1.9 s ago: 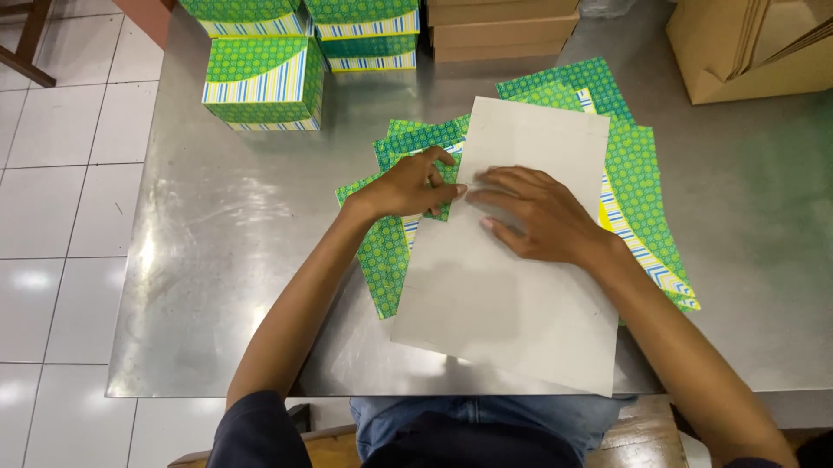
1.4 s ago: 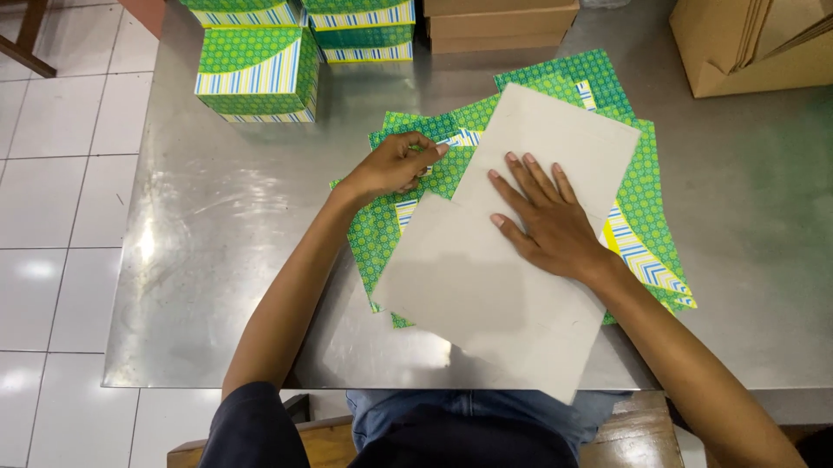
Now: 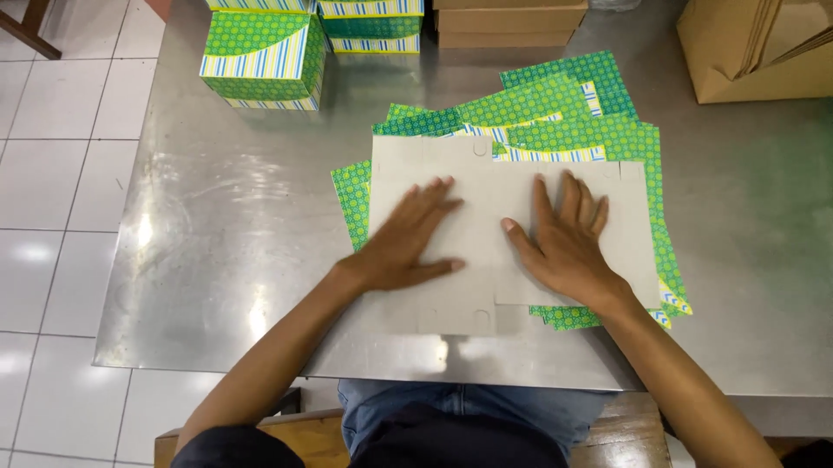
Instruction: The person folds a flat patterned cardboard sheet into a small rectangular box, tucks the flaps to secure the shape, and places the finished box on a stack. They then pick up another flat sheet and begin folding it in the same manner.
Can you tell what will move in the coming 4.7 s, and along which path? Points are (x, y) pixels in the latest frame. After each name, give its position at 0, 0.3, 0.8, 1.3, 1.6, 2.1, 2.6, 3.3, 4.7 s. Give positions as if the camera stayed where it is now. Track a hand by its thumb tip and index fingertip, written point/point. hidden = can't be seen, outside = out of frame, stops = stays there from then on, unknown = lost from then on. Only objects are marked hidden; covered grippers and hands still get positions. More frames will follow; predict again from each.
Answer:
green patterned cardboard box sheet with grey back: (501, 234) (493, 232) (498, 229) (484, 223) (475, 221) (460, 223) (459, 221) (406, 231) (403, 230)
left hand: (467, 266)/(462, 201) (445, 230)/(431, 167) (447, 228)/(432, 163) (423, 217)/(411, 159) (433, 235)/(432, 174) (460, 246)/(435, 186) (403, 239)/(372, 187) (451, 258)/(441, 195) (483, 165)/(480, 159)
right hand: (505, 223)/(536, 178) (445, 236)/(453, 185) (536, 228)/(550, 179) (557, 219)/(576, 172) (529, 213)/(542, 170) (482, 218)/(487, 170) (495, 222)/(498, 174) (551, 212)/(539, 191) (547, 190)/(538, 172)

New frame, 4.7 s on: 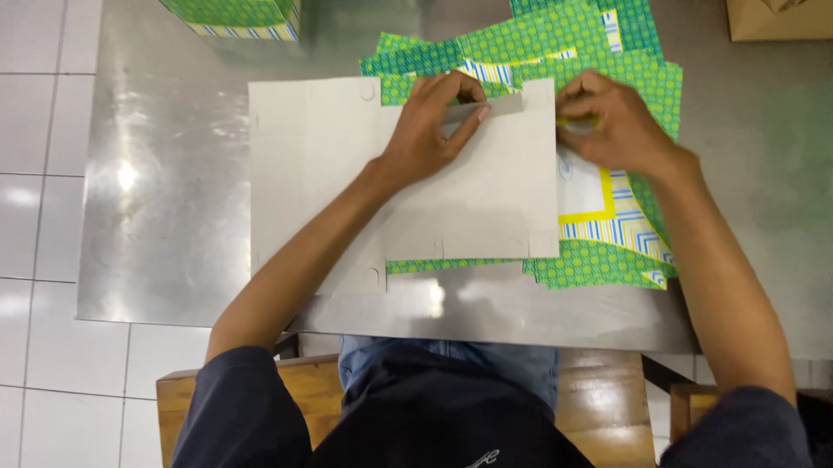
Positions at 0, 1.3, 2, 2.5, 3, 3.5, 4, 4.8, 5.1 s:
left hand: (487, 112)/(483, 105) (504, 147)/(505, 111) (505, 146)/(504, 112) (505, 146)/(503, 111) (487, 127)/(499, 112) (487, 123)/(495, 105) (488, 125)/(498, 105) (487, 124)/(500, 96) (483, 122)/(498, 74)
right hand: (555, 141)/(547, 120) (511, 203)/(513, 111) (507, 265)/(512, 195) (497, 289)/(503, 225) (488, 203)/(502, 140) (480, 180)/(501, 116) (484, 264)/(501, 194) (497, 232)/(499, 174) (504, 172)/(496, 121)

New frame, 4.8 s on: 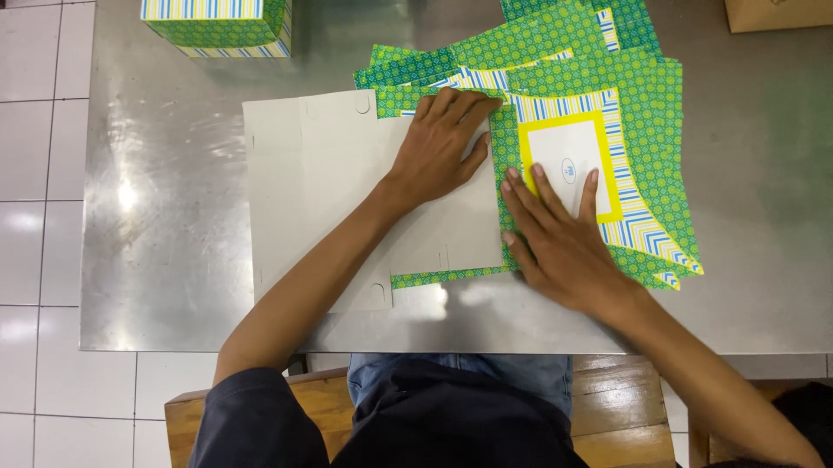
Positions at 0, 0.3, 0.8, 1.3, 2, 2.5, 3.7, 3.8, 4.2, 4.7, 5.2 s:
green patterned cardboard box sheet with grey back: (384, 196) (385, 196) (383, 196) (384, 196) (401, 201) (406, 200) (410, 208) (408, 205) (406, 203) (399, 203) (395, 205)
left hand: (488, 132)/(499, 104) (484, 130)/(496, 81) (483, 130)/(495, 88) (482, 131)/(494, 88) (435, 180)/(432, 119) (366, 341)/(328, 249) (351, 143)/(340, 58) (414, 178)/(413, 92) (506, 254)/(526, 176) (504, 253)/(520, 173) (502, 254)/(512, 175)
right hand: (504, 242)/(503, 183) (508, 181)/(496, 129) (509, 219)/(501, 166) (522, 252)/(488, 204) (546, 202)/(544, 193) (546, 181)/(560, 175) (547, 179)/(577, 212) (545, 177)/(567, 205) (569, 176)/(556, 182) (524, 205)/(513, 177) (516, 185)/(511, 142)

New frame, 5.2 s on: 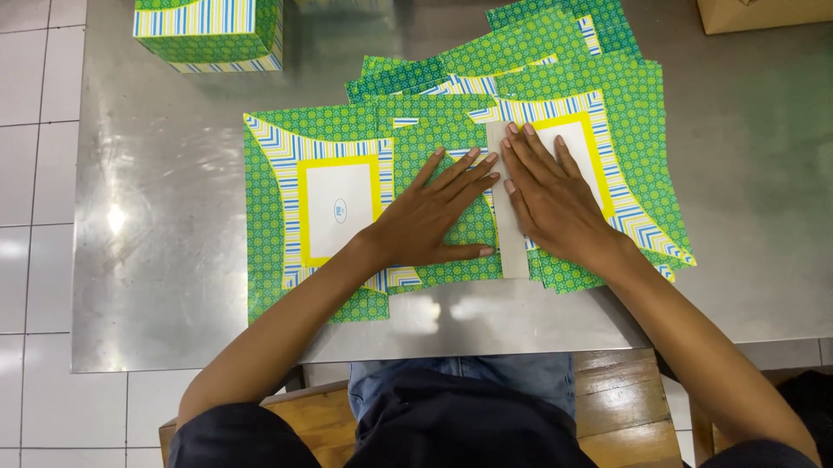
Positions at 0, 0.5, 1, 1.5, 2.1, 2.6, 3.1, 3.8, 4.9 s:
green patterned cardboard box sheet with grey back: (388, 211) (384, 208) (385, 208) (383, 208) (386, 211) (383, 210) (382, 210) (388, 211) (412, 212)
left hand: (497, 254)/(502, 176) (497, 255)/(499, 177) (498, 254)/(498, 179) (499, 254)/(497, 172) (501, 253)/(494, 154) (502, 254)/(492, 153) (495, 252)/(492, 159) (497, 251)/(490, 150) (512, 371)/(484, 289)
right hand: (506, 186)/(499, 144) (499, 268)/(501, 215) (510, 302)/(508, 258) (496, 257)/(497, 207) (487, 196)/(493, 154) (496, 242)/(502, 194) (504, 300)/(507, 239) (525, 198)/(485, 173) (557, 173)/(533, 177)

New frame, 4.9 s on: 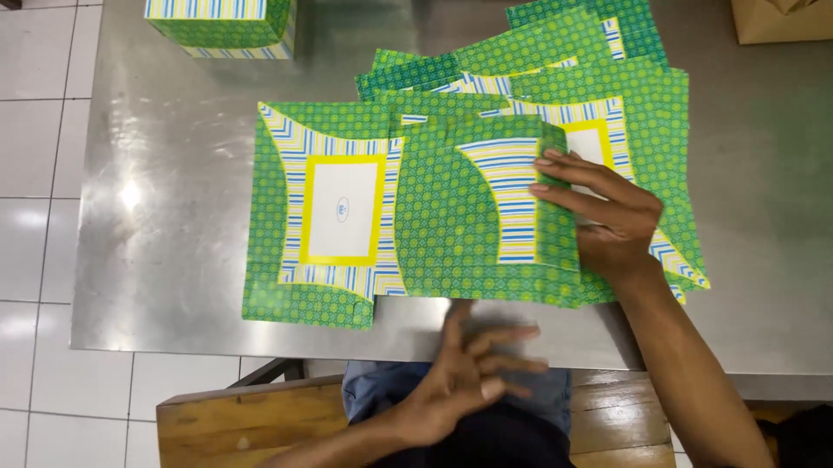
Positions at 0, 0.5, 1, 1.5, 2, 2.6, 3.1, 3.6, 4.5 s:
green patterned cardboard box sheet with grey back: (411, 213) (378, 176) (504, 121) (500, 115) (495, 116) (498, 117) (506, 132) (508, 126) (503, 126)
left hand: (501, 386)/(479, 298) (496, 305)/(387, 199) (565, 258)/(562, 177) (512, 256)/(518, 193) (514, 261)/(519, 197) (525, 271)/(518, 192) (539, 281)/(534, 205) (535, 275)/(536, 207) (533, 272)/(530, 203)
right hand: (564, 183)/(538, 186) (533, 247)/(536, 212) (502, 242)/(506, 257) (519, 264)/(503, 250) (563, 276)/(553, 260) (532, 306)/(535, 256) (547, 319)/(556, 267) (544, 277)/(555, 221) (545, 334)/(557, 278)

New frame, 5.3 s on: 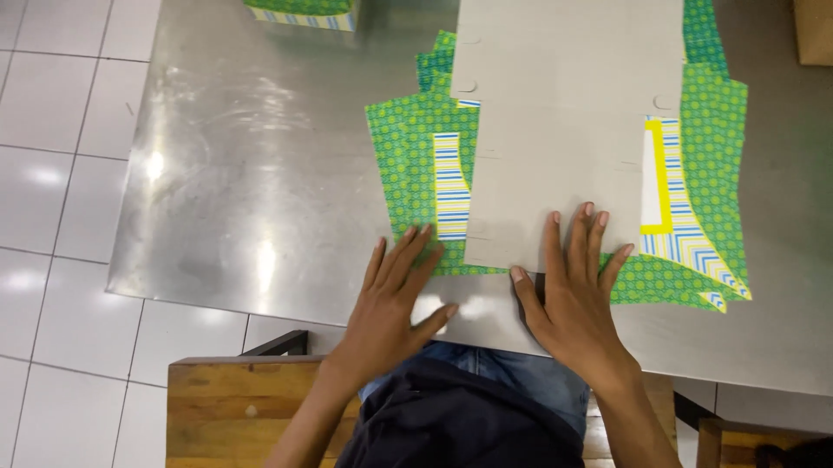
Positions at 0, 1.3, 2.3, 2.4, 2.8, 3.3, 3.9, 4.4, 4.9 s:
left hand: (458, 303)/(447, 246) (496, 298)/(506, 260) (497, 264)/(534, 187) (500, 257)/(533, 188) (504, 233)/(531, 189) (499, 257)/(533, 189) (501, 247)/(534, 188) (497, 247)/(532, 193) (480, 250)/(515, 238)
right hand: (517, 274)/(555, 211) (507, 260)/(518, 209) (508, 255)/(531, 201) (507, 254)/(531, 201) (507, 255)/(532, 202) (508, 254)/(533, 201) (508, 255)/(533, 201) (507, 257)/(534, 201) (599, 287)/(563, 251)

